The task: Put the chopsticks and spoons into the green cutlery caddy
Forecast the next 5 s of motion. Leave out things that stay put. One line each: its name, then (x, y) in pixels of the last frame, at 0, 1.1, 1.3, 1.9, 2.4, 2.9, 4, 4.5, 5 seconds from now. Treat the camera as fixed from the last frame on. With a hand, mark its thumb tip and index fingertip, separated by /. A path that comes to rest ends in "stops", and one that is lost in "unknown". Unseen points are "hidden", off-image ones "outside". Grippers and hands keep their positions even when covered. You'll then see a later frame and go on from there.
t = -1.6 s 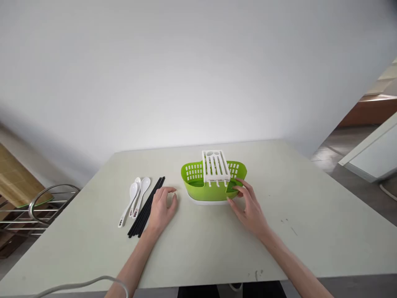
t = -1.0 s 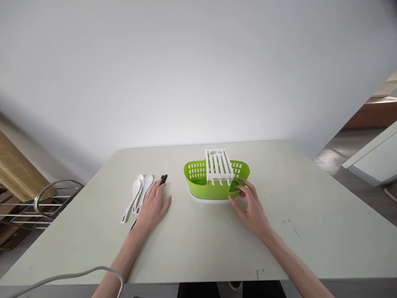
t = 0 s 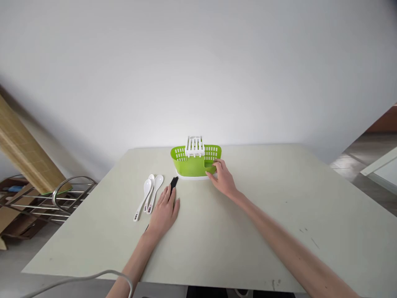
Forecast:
green cutlery caddy: (195, 161) (225, 160) (222, 163) stops
pair of black chopsticks: (165, 202) (165, 202) (165, 202) (165, 202) (251, 230) (252, 231) (252, 231) (252, 231) (260, 229)
pair of black chopsticks: (162, 202) (162, 202) (162, 202) (162, 202) (253, 231) (272, 238) stops
pair of black chopsticks: (160, 202) (160, 202) (160, 202) (160, 202) (250, 232) (270, 239) stops
white soup spoon: (150, 193) (150, 193) (150, 193) (150, 193) (150, 193) hidden (206, 213) (214, 220) (214, 220)
white soup spoon: (155, 193) (155, 193) (155, 193) (155, 193) (155, 193) (157, 189) (215, 215) (223, 223) (223, 223)
left hand: (179, 201)/(177, 189) (220, 214)/(222, 195) (234, 219)/(236, 199) (225, 228)/(225, 206) (243, 253)/(243, 223) (164, 191)/(152, 177) (222, 228)/(213, 207) (204, 213)/(205, 208) (200, 208)/(202, 207)
right hand: (208, 172)/(211, 168) (238, 172)/(240, 167) (237, 175)/(238, 171) (248, 201)/(248, 203) (238, 210)/(245, 206) (244, 213)/(249, 200) (247, 214)/(245, 205) (247, 211)/(248, 209) (251, 211)/(249, 216)

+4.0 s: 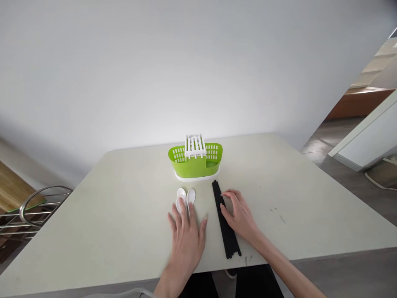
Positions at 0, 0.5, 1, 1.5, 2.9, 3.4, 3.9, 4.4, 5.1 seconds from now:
pair of black chopsticks: (228, 219) (228, 219) (234, 217) (239, 220) (241, 194) (229, 202) (217, 205) (147, 130) (166, 142)
left hand: (202, 221)/(193, 202) (181, 209)/(182, 204) (178, 205)/(180, 204) (179, 206)/(182, 206) (230, 242)/(234, 232) (228, 231)/(230, 246) (220, 219)/(218, 228) (161, 134)/(161, 138) (175, 149)/(173, 150)
right hand: (224, 204)/(222, 197) (225, 201)/(226, 200) (229, 201)/(227, 205) (231, 200)/(231, 207) (236, 172)/(248, 193) (224, 186)/(229, 213) (210, 196)/(193, 199) (237, 183)/(235, 181) (234, 191)/(233, 190)

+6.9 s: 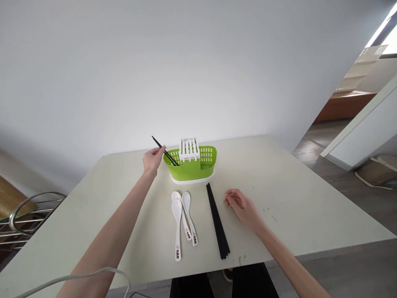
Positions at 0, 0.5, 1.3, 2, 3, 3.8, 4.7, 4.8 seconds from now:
pair of black chopsticks: (219, 220) (219, 220) (217, 218) (233, 219) (199, 238) (126, 152) (159, 153) (160, 153)
left hand: (166, 146)/(163, 150) (148, 151)/(142, 151) (164, 190)/(164, 191) (166, 191)/(165, 193) (201, 212)/(192, 229) (113, 140)/(120, 149) (156, 147)/(158, 152) (157, 147)/(158, 153)
right hand: (228, 196)/(226, 196) (225, 199)/(224, 198) (218, 207)/(219, 206) (232, 209)/(233, 216) (198, 228)/(212, 235) (237, 198)/(236, 199) (233, 202)/(233, 206) (232, 203)/(232, 206)

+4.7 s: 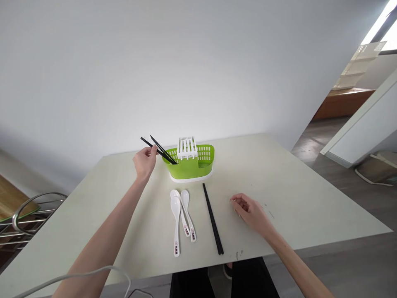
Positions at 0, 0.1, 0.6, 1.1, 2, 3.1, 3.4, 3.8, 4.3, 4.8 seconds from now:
pair of black chopsticks: (213, 219) (213, 219) (213, 219) (213, 219) (216, 217) (218, 211) (206, 205) (204, 210) (171, 171) (139, 146)
left hand: (156, 146)/(158, 151) (157, 146)/(159, 152) (161, 149)/(161, 155) (160, 146)/(156, 150) (166, 178)/(166, 184) (213, 189)/(213, 198) (204, 188)/(198, 202) (201, 190)/(192, 207) (163, 160)/(163, 173) (131, 137)/(136, 145)
right hand: (232, 200)/(232, 204) (231, 200)/(232, 204) (232, 200)/(232, 204) (232, 201)/(231, 204) (215, 211)/(215, 213) (219, 211)/(219, 215) (207, 213)/(211, 221) (204, 213)/(204, 224) (212, 213)/(208, 213) (226, 211)/(222, 210)

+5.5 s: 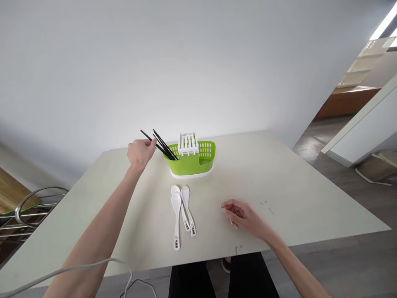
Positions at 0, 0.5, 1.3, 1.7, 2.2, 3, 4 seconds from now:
pair of black chopsticks: (158, 146) (164, 146) (169, 145) stops
white soup spoon: (177, 219) (177, 219) (178, 219) (176, 218) (169, 221) (136, 229) (155, 146)
left hand: (155, 141)/(155, 147) (165, 143)/(162, 152) (178, 198)/(173, 198) (181, 202)/(172, 202) (173, 204)/(168, 193) (147, 202)/(128, 200) (142, 136)/(139, 135)

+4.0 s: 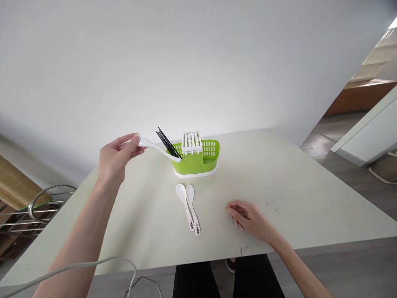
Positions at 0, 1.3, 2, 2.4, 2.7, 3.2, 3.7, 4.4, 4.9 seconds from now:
white soup spoon: (154, 147) (170, 149) (172, 150) (172, 150) (172, 150) (172, 150) hidden hidden hidden
white soup spoon: (192, 209) (192, 209) (195, 208) (199, 209) (191, 185) (158, 143) (173, 148) (170, 149) (175, 151)
left hand: (140, 137)/(138, 136) (165, 144)/(158, 144) (193, 187)/(188, 187) (199, 186)/(193, 193) (182, 177)/(176, 181) (146, 144)/(143, 145) (166, 147)/(169, 147) (165, 149)/(167, 150) (171, 149)/(173, 149)
right hand: (229, 208)/(227, 213) (231, 208)/(228, 213) (232, 207)/(229, 212) (233, 207)/(230, 212) (234, 207)/(230, 213) (235, 207)/(231, 213) stops

